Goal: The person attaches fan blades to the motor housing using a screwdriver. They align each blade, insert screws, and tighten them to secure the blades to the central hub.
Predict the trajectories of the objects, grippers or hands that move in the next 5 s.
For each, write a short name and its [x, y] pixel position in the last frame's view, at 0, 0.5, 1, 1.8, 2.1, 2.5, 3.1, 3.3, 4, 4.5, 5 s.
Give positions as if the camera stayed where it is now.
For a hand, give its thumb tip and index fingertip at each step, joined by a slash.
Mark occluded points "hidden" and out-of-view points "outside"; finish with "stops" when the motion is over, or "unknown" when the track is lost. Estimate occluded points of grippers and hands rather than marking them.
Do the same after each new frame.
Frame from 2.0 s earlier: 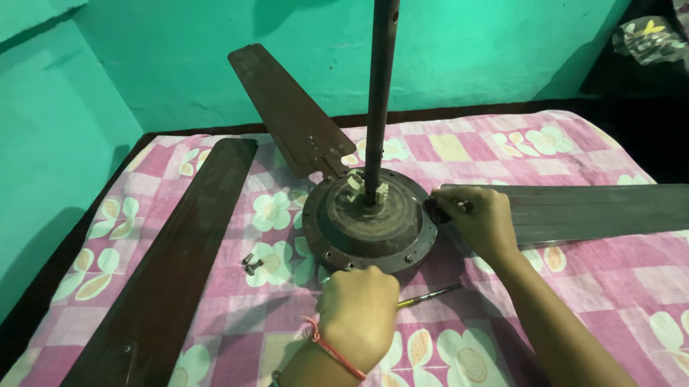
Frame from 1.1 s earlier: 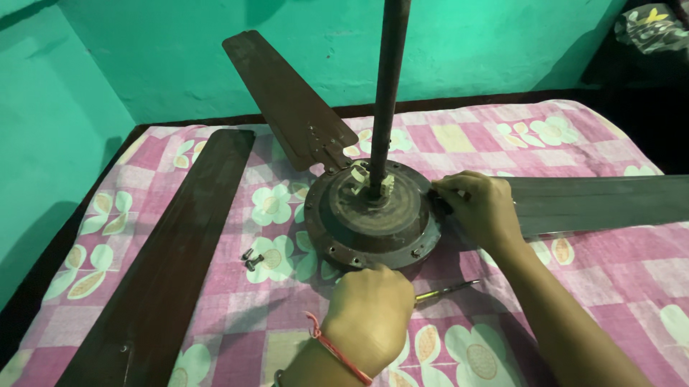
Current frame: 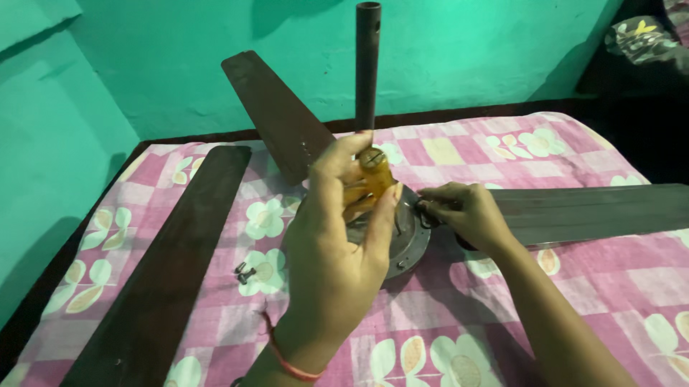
yellow-handled screwdriver: [379, 181] [441, 118] [434, 129] [446, 120] [450, 110] [453, 110] [449, 103] [453, 107] [452, 101] [455, 99] [464, 94]
left hand: [391, 184]/[365, 136] [456, 94]/[444, 56] [438, 99]/[431, 56] [454, 96]/[452, 47] [477, 106]/[462, 56] [467, 113]/[470, 54] [464, 99]/[468, 27] [471, 105]/[464, 43] [474, 90]/[479, 25] [473, 88]/[472, 34] [473, 97]/[478, 34]

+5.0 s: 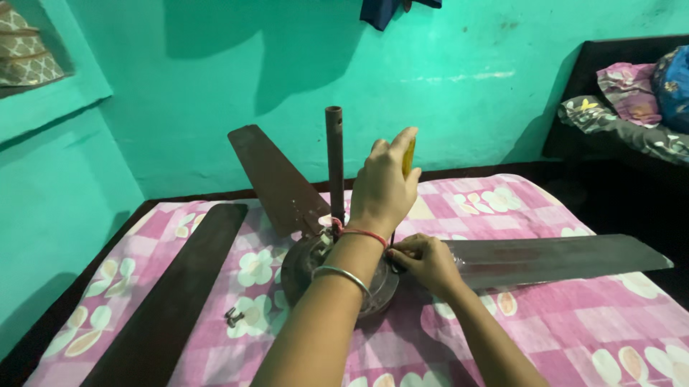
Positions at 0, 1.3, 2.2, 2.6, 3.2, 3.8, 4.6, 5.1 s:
yellow-handled screwdriver: [407, 167] [400, 190] [400, 199] [396, 209] [400, 202] [398, 201] [391, 203] [390, 201]
small dark screw: hidden [388, 254] [385, 267] stops
left hand: [414, 169]/[413, 127] [362, 233]/[347, 215] [360, 332]/[329, 282] [359, 332]/[328, 284] [357, 332]/[330, 285] [354, 335]/[266, 281] [352, 328]/[264, 289] [352, 327]/[271, 288]
right hand: [392, 253]/[392, 247] [392, 154]/[406, 129] [403, 168]/[413, 141] [391, 158]/[405, 132] [400, 173]/[422, 143] [393, 172]/[409, 137] [389, 174]/[392, 133] [388, 182]/[391, 133]

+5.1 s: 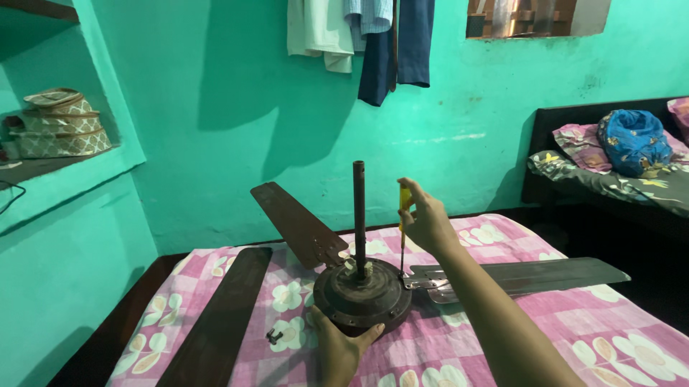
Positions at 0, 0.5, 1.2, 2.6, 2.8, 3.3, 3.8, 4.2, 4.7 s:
small dark screw: [402, 275] [401, 275] [401, 273] [401, 276] [401, 275] [400, 275] [395, 264] [396, 257] [397, 252]
left hand: [380, 325]/[313, 301] [379, 327]/[310, 303] [379, 324]/[309, 299] [380, 328]/[311, 303] [380, 328]/[310, 302] [388, 323]/[342, 272] [375, 273]/[360, 254] [372, 268]/[357, 241] [374, 263]/[359, 243]

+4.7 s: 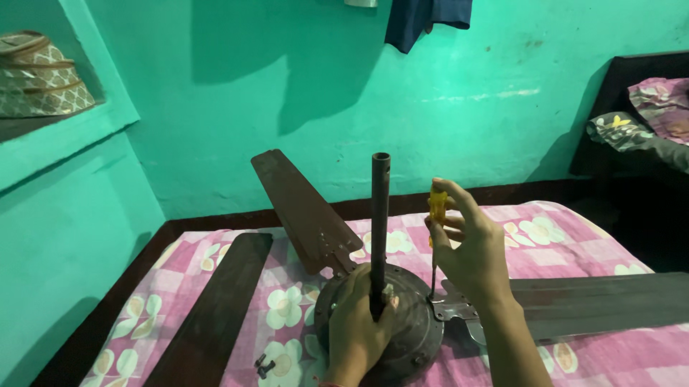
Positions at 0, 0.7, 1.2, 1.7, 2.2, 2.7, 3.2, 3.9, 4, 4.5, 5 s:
yellow-handled screwdriver: [435, 236] [448, 240] [448, 242] [450, 241] [442, 238] [439, 240] [442, 238] [440, 239] [444, 237] stops
right hand: [426, 220]/[436, 179] [445, 221]/[461, 183] [447, 221]/[459, 179] [444, 222]/[464, 180] [439, 221]/[453, 178] [432, 226]/[444, 177] [442, 227]/[451, 180] [439, 223]/[445, 180] [444, 219]/[454, 176] [439, 209]/[448, 173] [436, 219]/[454, 181]

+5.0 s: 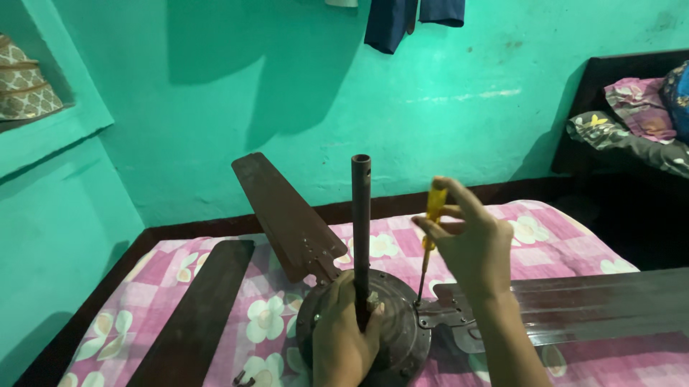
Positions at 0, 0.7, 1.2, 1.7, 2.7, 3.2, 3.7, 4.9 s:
yellow-handled screwdriver: [430, 240] [434, 239] [422, 239] [426, 237] [397, 240] outside outside outside
dark brown fan blade: [571, 307] [571, 307] [571, 307] [571, 307] [571, 307] [571, 307] [571, 335] [577, 311]
left hand: [380, 306]/[359, 273] [378, 302]/[357, 270] [378, 301]/[359, 271] [378, 300]/[358, 270] [375, 302]/[356, 269] [374, 301]/[353, 273] [415, 319]/[346, 269] [407, 321]/[354, 272]
right hand: [418, 220]/[436, 181] [424, 217]/[441, 176] [420, 227]/[419, 175] [420, 225]/[430, 174] [389, 247]/[401, 182] outside [444, 354]/[434, 283] [433, 359]/[420, 298]

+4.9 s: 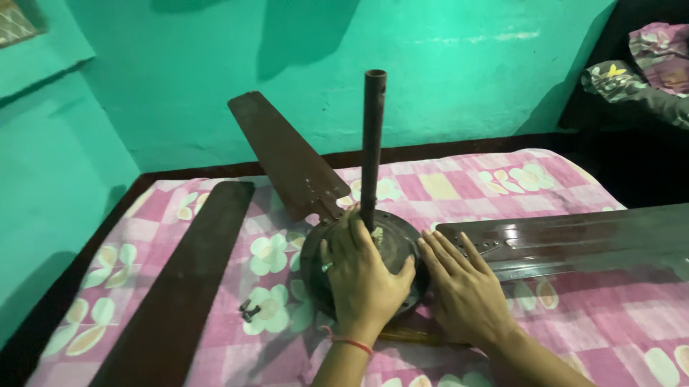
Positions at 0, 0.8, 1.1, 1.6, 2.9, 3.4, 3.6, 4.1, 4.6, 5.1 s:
yellow-handled screwdriver: [436, 339] [436, 339] [436, 339] [436, 339] [436, 339] [425, 346] [424, 345] [425, 344] [413, 332] [383, 309]
small dark screw: hidden hidden hidden [246, 306] [426, 235] [423, 256] [422, 256] [422, 257] [422, 259] [425, 262]
left hand: [409, 256]/[358, 207] [217, 267]/[235, 262] [238, 274]/[246, 275] [246, 332]/[251, 302] [370, 359]/[380, 335] [373, 359]/[367, 332] [367, 353]/[365, 331] [365, 354]/[365, 334] [358, 326]/[359, 307] [350, 302]/[348, 274]
right hand: [433, 292]/[423, 236] [288, 330]/[273, 306] [250, 332]/[238, 311] [254, 308]/[249, 296] [430, 241]/[427, 228] [433, 256]/[427, 246] [432, 259]/[428, 248] [432, 262]/[426, 251] [432, 263]/[426, 245] [433, 264]/[422, 246]

